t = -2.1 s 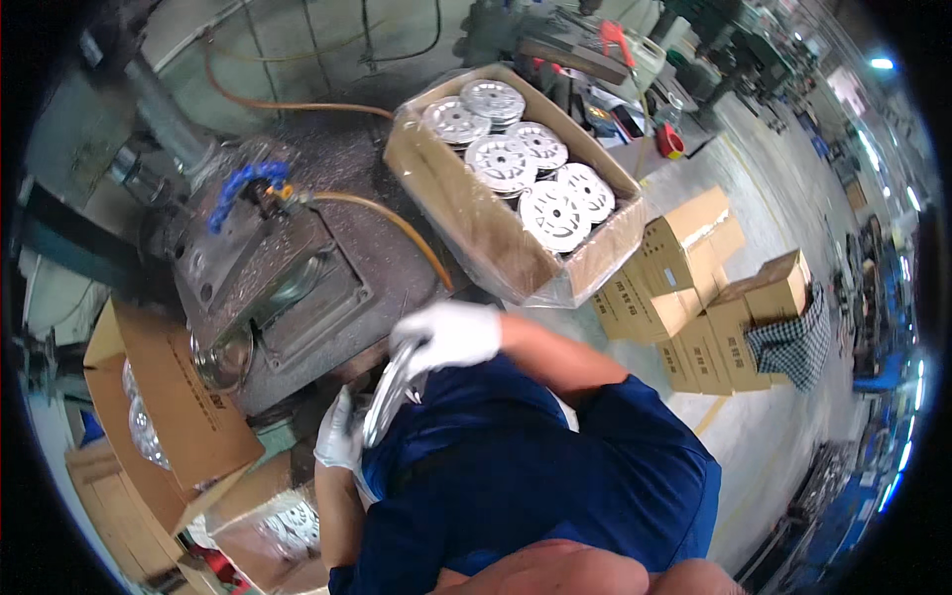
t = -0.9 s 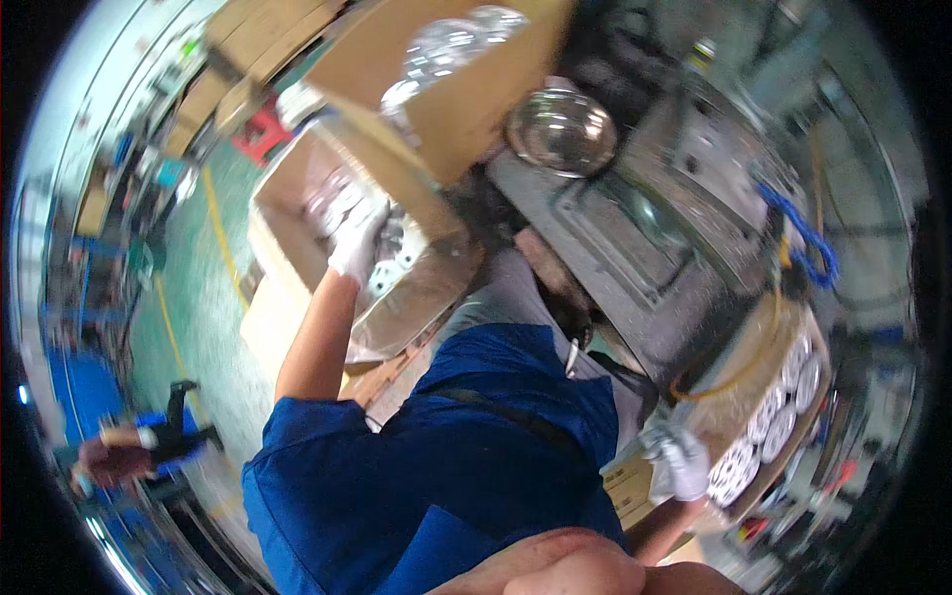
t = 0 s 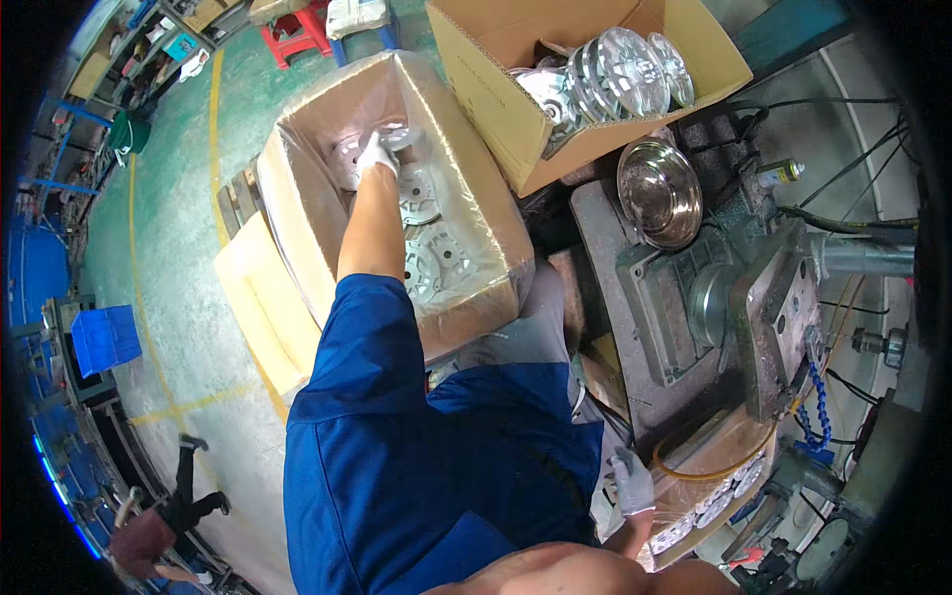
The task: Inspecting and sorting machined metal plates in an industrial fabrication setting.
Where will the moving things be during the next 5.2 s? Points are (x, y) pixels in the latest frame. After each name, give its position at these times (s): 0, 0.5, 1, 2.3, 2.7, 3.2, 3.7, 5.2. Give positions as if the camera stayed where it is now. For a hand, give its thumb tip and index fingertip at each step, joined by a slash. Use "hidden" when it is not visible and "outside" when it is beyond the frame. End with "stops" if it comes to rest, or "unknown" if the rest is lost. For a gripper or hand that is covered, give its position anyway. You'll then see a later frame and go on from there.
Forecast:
round machined metal plate: (390, 141) (371, 156) (671, 383) (781, 284) (774, 272) (775, 279) (770, 270) (774, 271)
left hand: (375, 133)/(381, 129) (335, 155)/(344, 148) (626, 378)/(654, 380) (794, 293)/(795, 241) (785, 281)/(770, 221) (788, 286)/(792, 214) (781, 276)/(766, 232) (786, 274)/(778, 247)
right hand: (618, 461)/(619, 451) (614, 449)/(620, 436) (684, 422)/(643, 412) (638, 423)/(629, 408) (613, 432)/(606, 422) (609, 421)/(607, 412) (603, 425)/(604, 416) (592, 401)/(581, 391)

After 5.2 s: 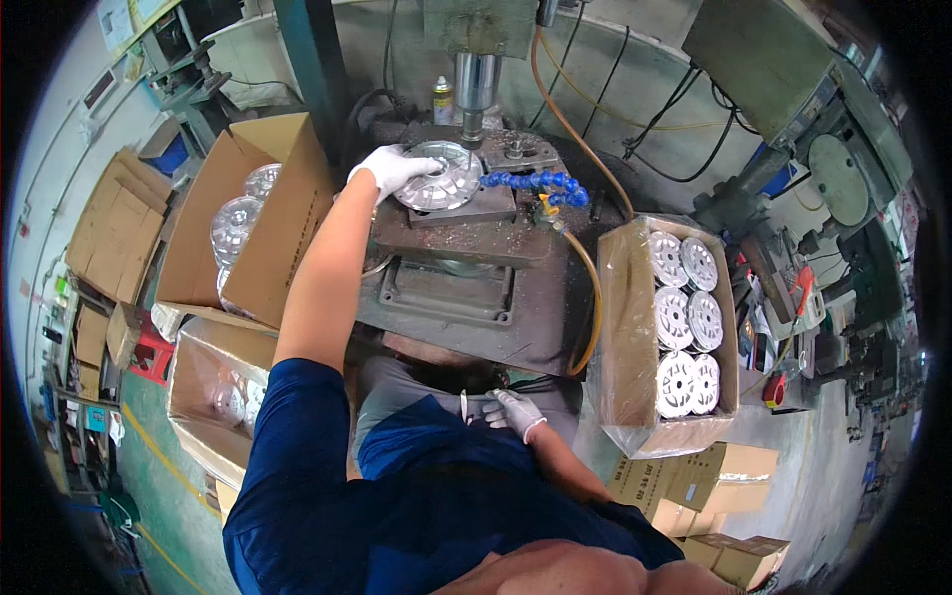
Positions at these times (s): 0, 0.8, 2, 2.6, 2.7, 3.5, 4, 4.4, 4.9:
round machined metal plate: (437, 176) (434, 176) (401, 393) (707, 380) (706, 381) hidden hidden hidden (710, 383)
round machined metal plate: hidden hidden hidden hidden hidden hidden (312, 444) (284, 437) (274, 348)
left hand: (436, 167)/(426, 160) (436, 167)/(423, 160) (393, 369)/(404, 374) (442, 347)/(454, 364) (433, 345)/(443, 364) (253, 381)/(261, 383) (295, 414)/(284, 415) (274, 431)/(273, 428) (237, 359)/(250, 346)
right hand: (498, 391)/(488, 393) (501, 389)/(489, 393) (471, 409)/(476, 366) (724, 389)/(720, 386) (724, 392)/(733, 395) (672, 384)/(674, 370) (548, 406)/(550, 394) (535, 398)/(537, 383) (486, 396)/(475, 397)

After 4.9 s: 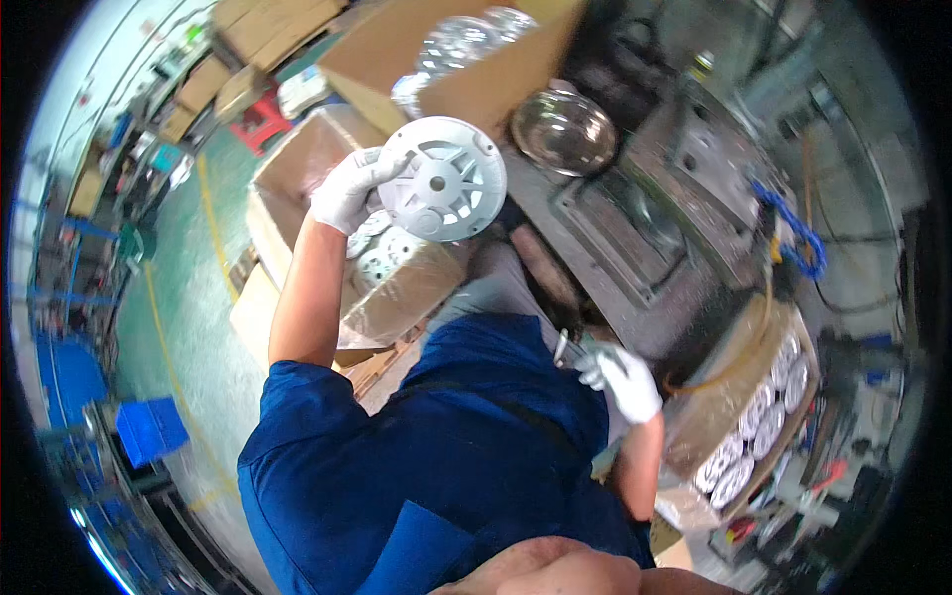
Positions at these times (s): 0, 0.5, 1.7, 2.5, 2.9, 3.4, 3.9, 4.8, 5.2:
round machined metal plate: (440, 178) (655, 325) (691, 135) (689, 136) (691, 134) (689, 137) (663, 122) (692, 132) (622, 118)
left hand: (394, 166)/(412, 162) (608, 253)/(627, 193) (693, 119)/(642, 92) (692, 119)/(651, 98) (690, 117)/(652, 96) (685, 118)/(647, 97) (670, 100)/(646, 98) (676, 86)/(654, 74) (598, 93)/(597, 98)
right hand: (604, 352)/(587, 345) (665, 320)/(657, 303) (595, 362)/(588, 357) (574, 344)/(560, 341) (583, 344)/(565, 341) (582, 344)/(563, 342) (577, 332)/(556, 331) (587, 345)/(569, 342) (592, 353)/(576, 348)

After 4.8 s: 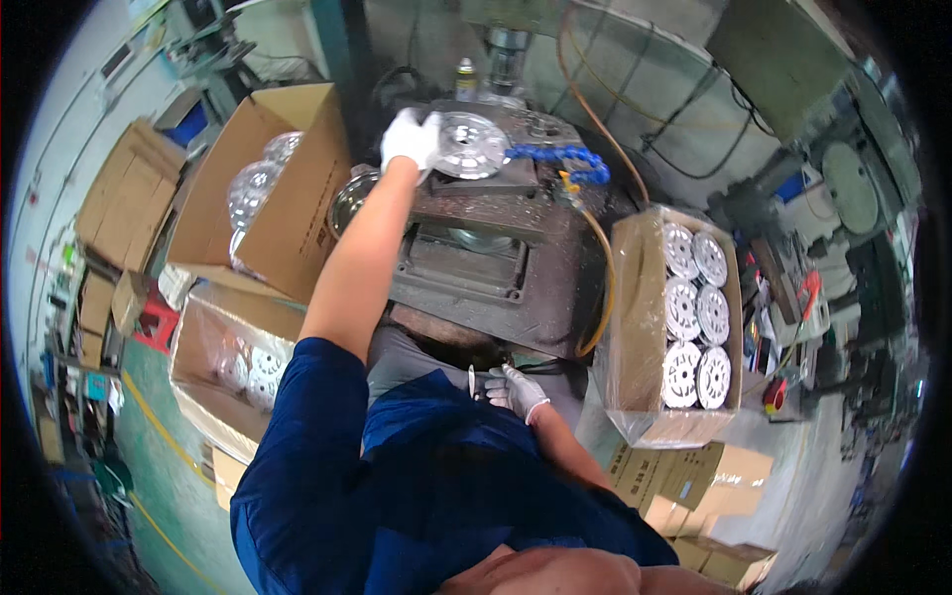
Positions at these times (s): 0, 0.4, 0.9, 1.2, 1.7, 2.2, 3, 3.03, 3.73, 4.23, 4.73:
round machined metal plate: (467, 144) (399, 177) (458, 377) (597, 348) (677, 301) hidden hidden hidden hidden (679, 305) (679, 305)
round machined metal plate: hidden (250, 387) hidden hidden hidden hidden (273, 383) (272, 383) (210, 353) (435, 291) (448, 285)
left hand: (436, 114)/(418, 114) (371, 167)/(378, 169) (455, 357)/(487, 372) (459, 348)/(465, 357) (409, 331)/(420, 339) (226, 354)/(238, 351) (270, 362)/(280, 364) (273, 360)/(282, 363) (215, 372)/(221, 361) (386, 321)/(392, 298) (443, 287)/(404, 207)
right hand: (504, 367)/(489, 374) (509, 371)/(496, 375) (490, 376)/(489, 353) (633, 353)/(631, 346) (696, 256)/(695, 263) (718, 284)/(707, 286) (566, 342)/(563, 341) (563, 343)/(561, 340) (529, 352)/(524, 345) (484, 298)/(456, 303) (480, 299)/(466, 273)

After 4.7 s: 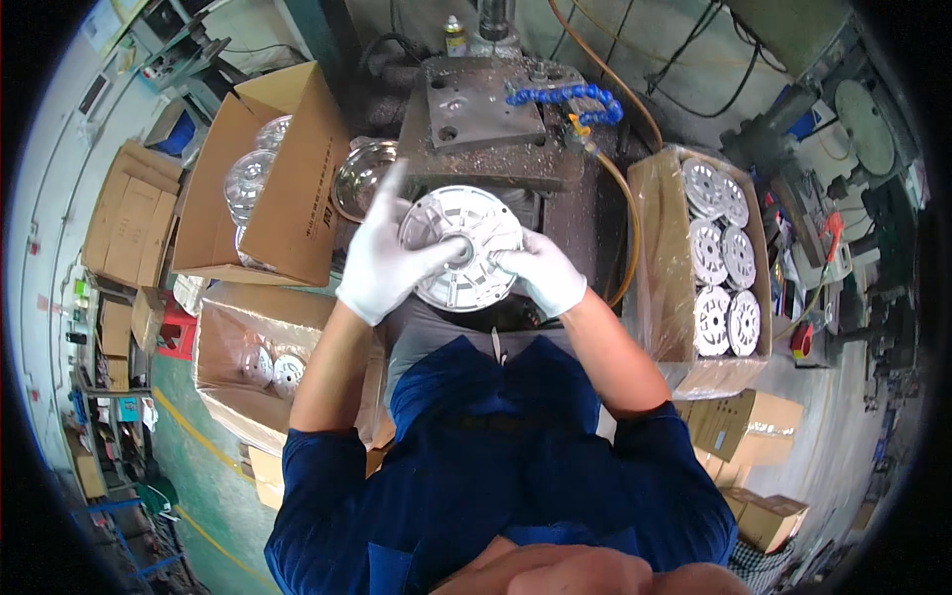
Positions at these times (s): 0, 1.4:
round machined metal plate: (460, 247) (460, 105)
left hand: (456, 250)/(405, 171) (465, 84)/(410, 62)
right hand: (497, 258)/(480, 232) (537, 337)/(540, 331)

